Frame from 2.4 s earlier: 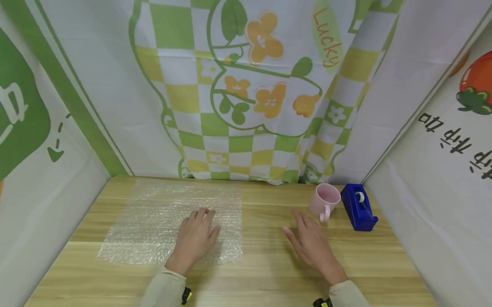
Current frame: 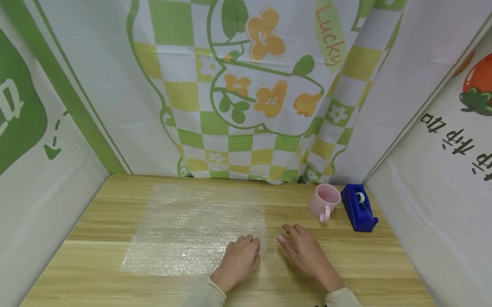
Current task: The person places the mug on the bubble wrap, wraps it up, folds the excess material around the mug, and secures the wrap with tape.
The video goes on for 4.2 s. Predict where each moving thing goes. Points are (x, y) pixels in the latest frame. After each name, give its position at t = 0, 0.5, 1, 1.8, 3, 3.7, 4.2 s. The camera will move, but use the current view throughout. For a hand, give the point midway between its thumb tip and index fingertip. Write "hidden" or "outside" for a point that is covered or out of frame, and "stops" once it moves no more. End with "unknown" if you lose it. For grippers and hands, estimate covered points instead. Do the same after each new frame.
clear bubble wrap sheet: (200, 229) (209, 231) (208, 231) (208, 231) (228, 230) (246, 226) (249, 226)
left hand: (250, 251) (260, 258) (246, 246) (212, 231) (203, 225) (212, 227) (214, 229)
right hand: (274, 230) (275, 231) (270, 240) (257, 257) (278, 244) (292, 245) (297, 248)

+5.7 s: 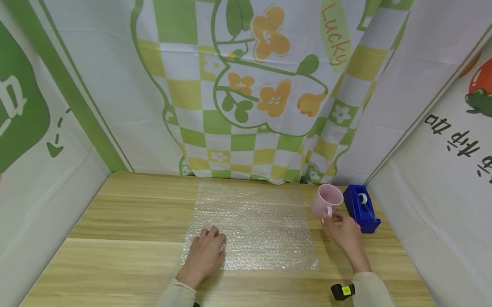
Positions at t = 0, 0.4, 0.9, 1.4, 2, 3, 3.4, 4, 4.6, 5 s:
pink mug: (327, 201) (327, 201) (327, 201) (329, 201) (324, 197) (288, 200) (273, 206) (259, 212) stops
right hand: (319, 213) (317, 210) (318, 210) (320, 211) (315, 211) (284, 216) (270, 222) (256, 227) (251, 229) (250, 228)

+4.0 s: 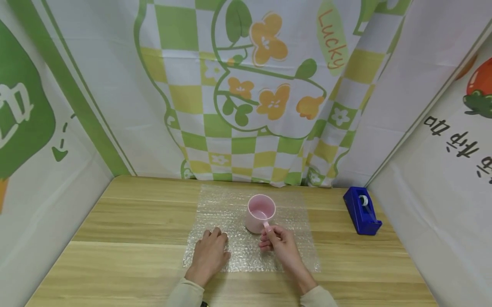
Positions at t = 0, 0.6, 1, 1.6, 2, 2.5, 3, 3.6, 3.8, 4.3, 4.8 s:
right hand: (257, 229) (252, 231) (251, 230) (247, 231) (248, 231) (260, 234) (280, 244) (292, 252) (292, 255) (291, 256) (302, 248)

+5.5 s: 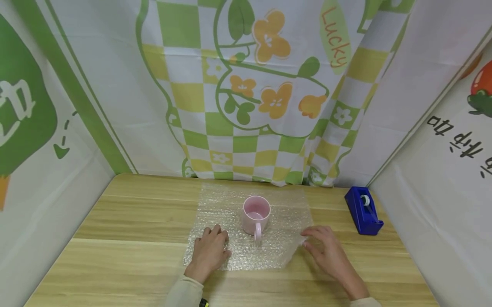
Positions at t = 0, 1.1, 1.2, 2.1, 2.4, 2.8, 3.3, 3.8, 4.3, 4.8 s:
clear bubble wrap sheet: (251, 229) (245, 230) (245, 230) (238, 225) stops
right hand: (295, 236) (280, 216) (277, 213) (243, 202) (240, 201) (237, 201) unknown

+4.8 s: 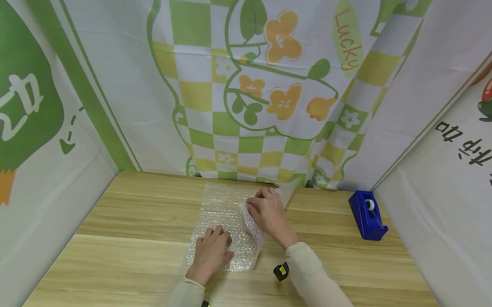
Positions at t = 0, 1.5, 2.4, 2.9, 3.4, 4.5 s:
left hand: (226, 247) (226, 246) (213, 216) (207, 199) (207, 194) (232, 204)

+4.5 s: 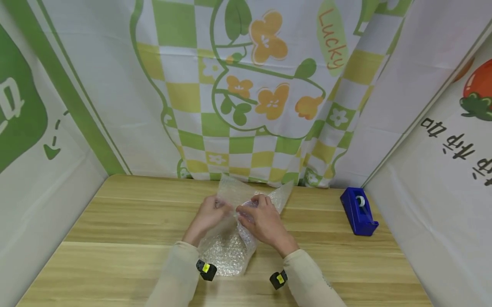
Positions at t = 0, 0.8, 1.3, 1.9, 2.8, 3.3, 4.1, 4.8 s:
clear bubble wrap sheet: (237, 229) (240, 229) (243, 230) (248, 227) (250, 225) stops
pink mug: (249, 217) (249, 217) (249, 217) (249, 217) (257, 214) stops
left hand: (224, 206) (235, 205) (239, 203) (246, 208) (244, 206) (248, 209) (252, 211) (250, 214)
right hand: (232, 213) (238, 214) (238, 214) (256, 202) (263, 218) (262, 220) (262, 221) (273, 218)

